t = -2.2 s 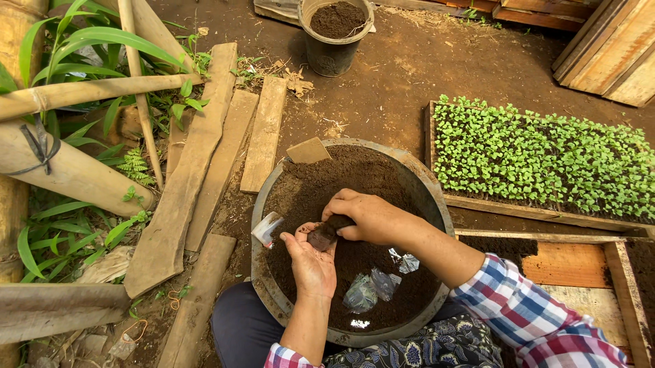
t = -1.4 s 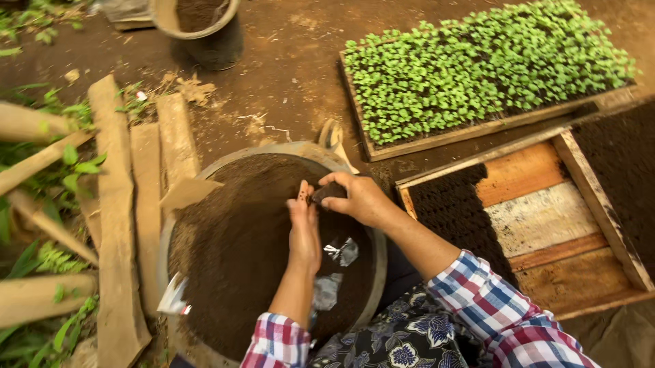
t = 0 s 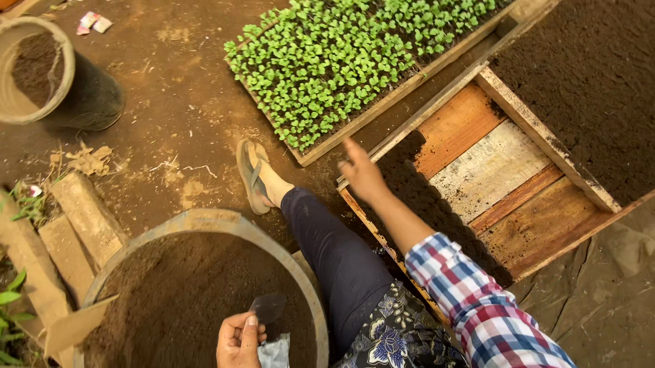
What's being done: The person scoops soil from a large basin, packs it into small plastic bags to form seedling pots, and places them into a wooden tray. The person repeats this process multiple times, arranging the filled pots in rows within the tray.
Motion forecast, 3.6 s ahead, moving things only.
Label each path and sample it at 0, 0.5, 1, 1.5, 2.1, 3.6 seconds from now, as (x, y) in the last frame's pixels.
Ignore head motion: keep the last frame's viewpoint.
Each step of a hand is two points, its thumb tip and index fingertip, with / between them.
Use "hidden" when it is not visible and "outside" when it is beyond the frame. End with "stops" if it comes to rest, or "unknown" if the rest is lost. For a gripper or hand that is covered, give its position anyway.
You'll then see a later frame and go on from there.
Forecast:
small clear plastic seedling bag: (267, 308) outside outside outside outside outside
left hand: (253, 317)/(253, 314) outside outside outside outside outside
right hand: (340, 163)/(343, 135) outside outside (208, 317)/(209, 291) (112, 366)/outside outside

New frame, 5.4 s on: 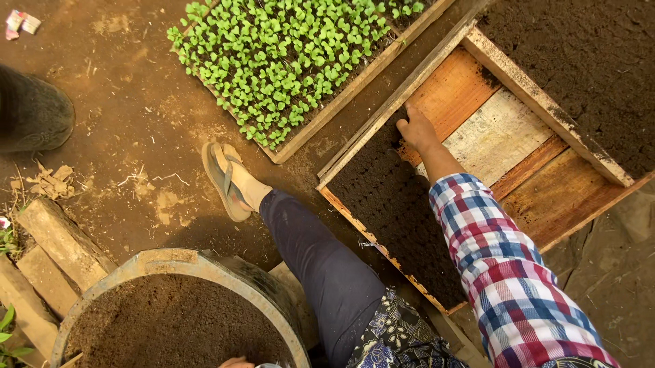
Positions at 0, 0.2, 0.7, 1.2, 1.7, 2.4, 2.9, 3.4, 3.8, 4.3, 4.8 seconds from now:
right hand: (402, 120)/(409, 103) (389, 125)/(405, 98) outside outside outside outside/(166, 363) outside outside outside/(171, 355) outside outside

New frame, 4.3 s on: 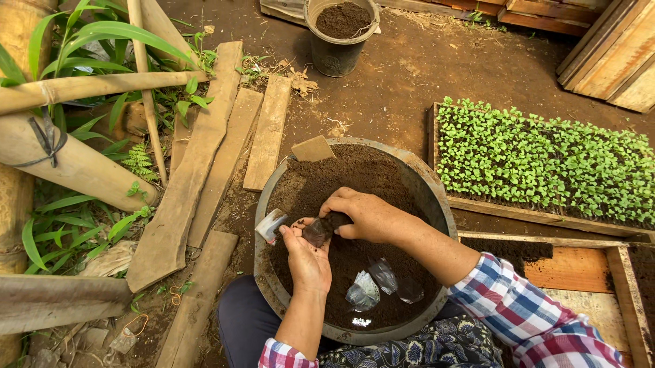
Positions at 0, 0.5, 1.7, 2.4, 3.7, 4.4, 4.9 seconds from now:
small clear plastic seedling bag: (317, 233) (343, 222) (515, 271) hidden hidden hidden hidden
small clear plastic seedling bag: hidden hidden (366, 256) (412, 260) (373, 258) (360, 250) (335, 246)
left hand: (281, 226)/(301, 220) (302, 220)/(333, 206) (363, 253)/(356, 251) (400, 251)/(403, 249) (370, 262)/(366, 266) (331, 246)/(353, 254) (327, 246)/(324, 245)
right hand: (335, 233)/(324, 217) (349, 222)/(346, 202) (512, 270)/(517, 266) (458, 227)/(458, 201) (377, 257)/(380, 261) (364, 250)/(367, 248) (394, 215)/(395, 205)

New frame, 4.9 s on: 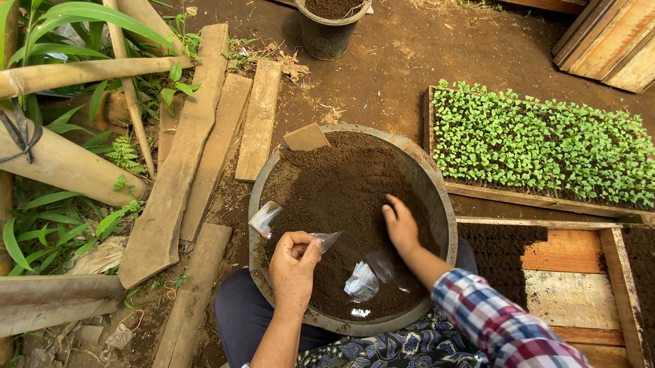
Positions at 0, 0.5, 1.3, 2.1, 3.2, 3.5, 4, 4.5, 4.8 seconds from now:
small clear plastic seedling bag: (325, 241) (342, 241) (348, 226) (317, 231) (525, 215) (527, 244) (521, 243) hidden hidden
small clear plastic seedling bag: (380, 266) (380, 266) (380, 266) (380, 266) (380, 266) (368, 256) (366, 246) (411, 248) (383, 258)
left hand: (317, 242)/(314, 241) (354, 246)/(347, 235) (328, 220)/(337, 207) (281, 216)/(299, 209) (359, 260)/(367, 230) (351, 251)/(347, 238) (347, 245)/(341, 242) (387, 244)/(390, 246) (375, 255)/(359, 260)
right hand: (386, 206)/(387, 195) (361, 172)/(341, 176) (350, 232)/(353, 216) (335, 227)/(327, 211) (514, 217)/(518, 214) (526, 245)/(533, 245) (517, 241)/(527, 239) (415, 230)/(402, 211) (373, 248)/(374, 253)

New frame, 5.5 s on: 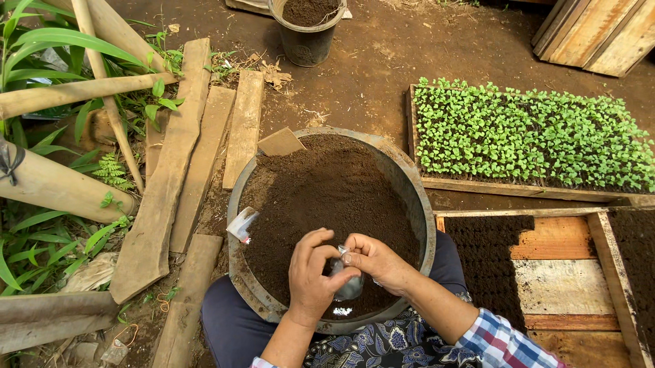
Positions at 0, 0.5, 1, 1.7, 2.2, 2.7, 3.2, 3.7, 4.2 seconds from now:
small clear plastic seedling bag: (341, 256) (316, 247) (316, 250) (340, 236) (309, 235) (287, 237) (303, 232) (375, 204) (540, 227)
left hand: (356, 267)/(335, 251) (305, 251)/(308, 250) (309, 255)/(314, 244) (350, 237)/(343, 226) (286, 232)/(301, 226) (256, 236)/(282, 223) (268, 232)/(296, 216) (331, 202)/(346, 188) (363, 268)/(366, 237)
right hand: (342, 256)/(347, 258) (358, 217)/(358, 207) (329, 197)/(314, 208) (350, 240)/(344, 226) (343, 224)/(341, 199) (308, 232)/(301, 213) (312, 222)/(312, 218) (360, 215)/(361, 197) (529, 229)/(534, 229)

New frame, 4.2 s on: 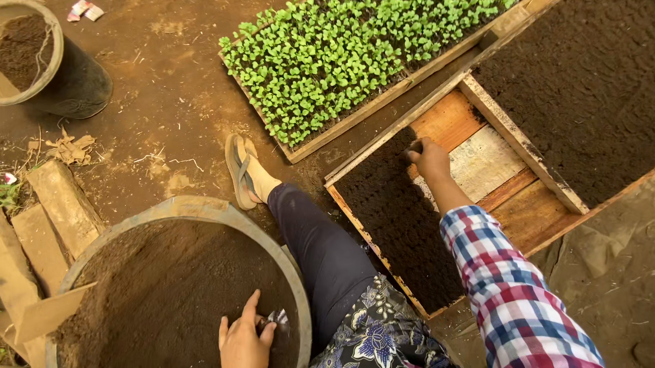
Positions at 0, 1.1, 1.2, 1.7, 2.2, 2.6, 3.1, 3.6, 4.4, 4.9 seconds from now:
small clear plastic seedling bag: (276, 323) (253, 324) (242, 350) outside outside outside outside outside (208, 337) outside
left hand: (270, 329)/(256, 293) (235, 338)/(239, 325) (224, 355)/(230, 344) outside outside outside outside outside (222, 338)/(217, 327) outside/(153, 349)
right hand: (407, 155)/(413, 149) (269, 262)/(245, 236) (241, 335)/(214, 312) outside (224, 299)/(222, 281) (151, 325)/(151, 338) (162, 290)/(160, 299) (189, 283)/(185, 290) outside outside/(171, 363)

